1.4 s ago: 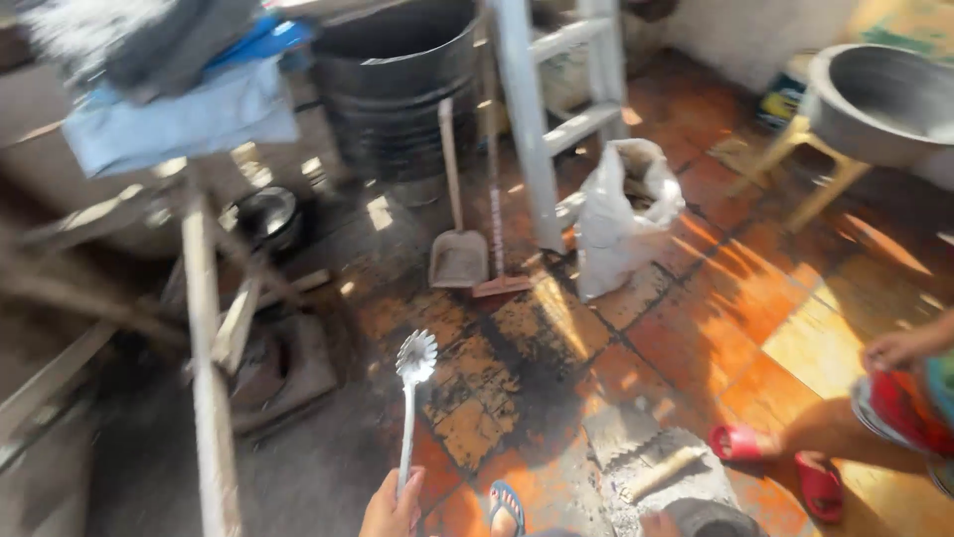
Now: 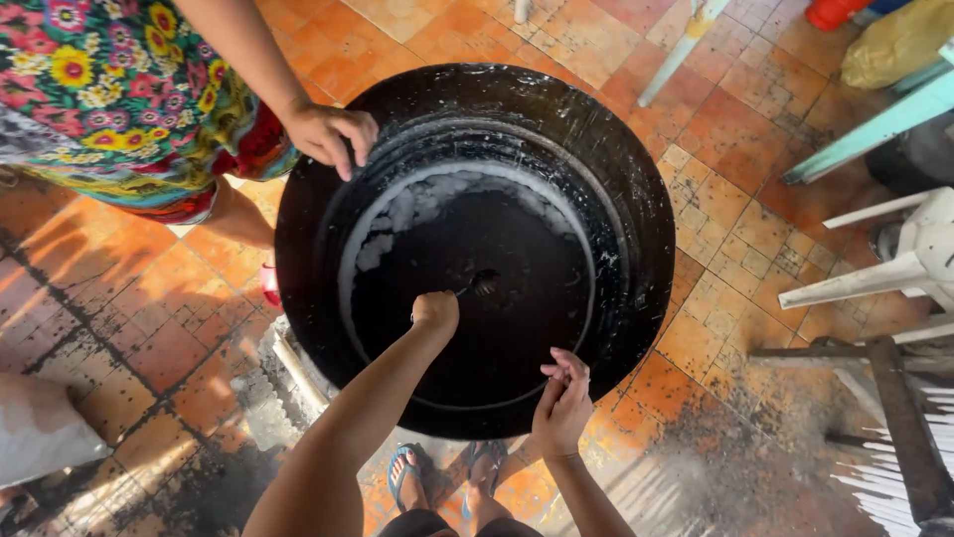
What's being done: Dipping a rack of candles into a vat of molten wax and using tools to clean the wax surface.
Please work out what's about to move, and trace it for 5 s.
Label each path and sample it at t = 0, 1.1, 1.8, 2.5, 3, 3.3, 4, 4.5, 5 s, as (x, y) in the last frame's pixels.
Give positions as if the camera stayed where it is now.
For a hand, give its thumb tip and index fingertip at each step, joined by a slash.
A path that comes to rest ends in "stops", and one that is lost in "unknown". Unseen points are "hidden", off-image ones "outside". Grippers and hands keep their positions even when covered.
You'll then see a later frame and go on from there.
metal pasta spoon with toothed head: (470, 288) (458, 272) (409, 273) (456, 285) (433, 284) (311, 322) (196, 375) (228, 422) (279, 409)
left hand: (438, 325)/(439, 316) (406, 287)/(413, 294) (360, 314)/(365, 306) (422, 307)/(427, 310) (378, 303)/(385, 312) (227, 359)/(247, 363) (136, 477)/(143, 460) (252, 462)/(252, 429) (273, 463)/(270, 429)
right hand: (562, 371)/(556, 356) (554, 372)/(539, 372) (552, 371)/(543, 365) (551, 370)/(542, 363) (551, 370)/(542, 364) (551, 368)/(541, 362) (551, 369)/(543, 370) (553, 374)/(543, 374) (556, 378)/(546, 378)

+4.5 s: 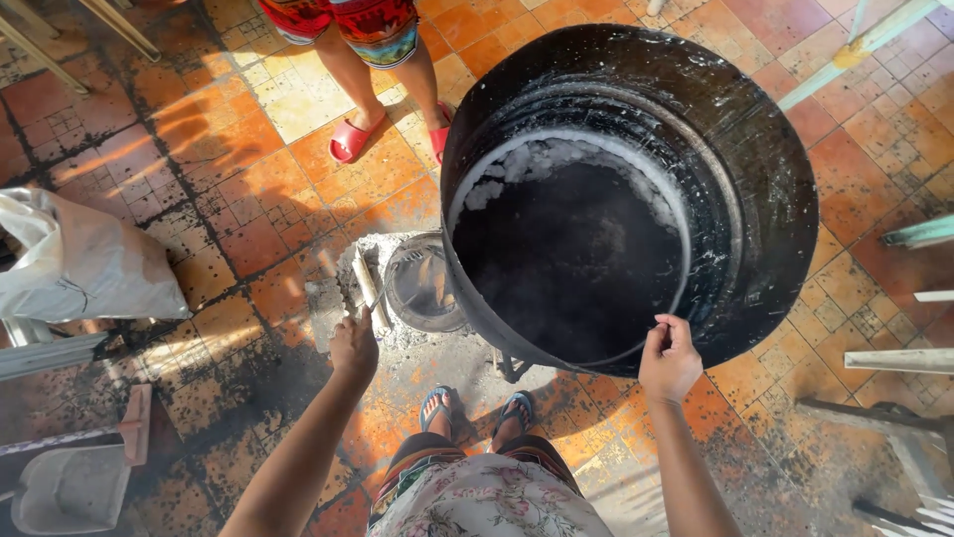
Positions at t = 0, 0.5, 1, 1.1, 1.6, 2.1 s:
metal pasta spoon with toothed head: (347, 298) (386, 302) (385, 306) (384, 306) (428, 173) (563, 213)
left hand: (360, 338)/(364, 311) (372, 346)/(374, 318) (371, 353)/(372, 325) (370, 355)/(371, 327) (365, 259)/(369, 250) (531, 239)/(532, 234)

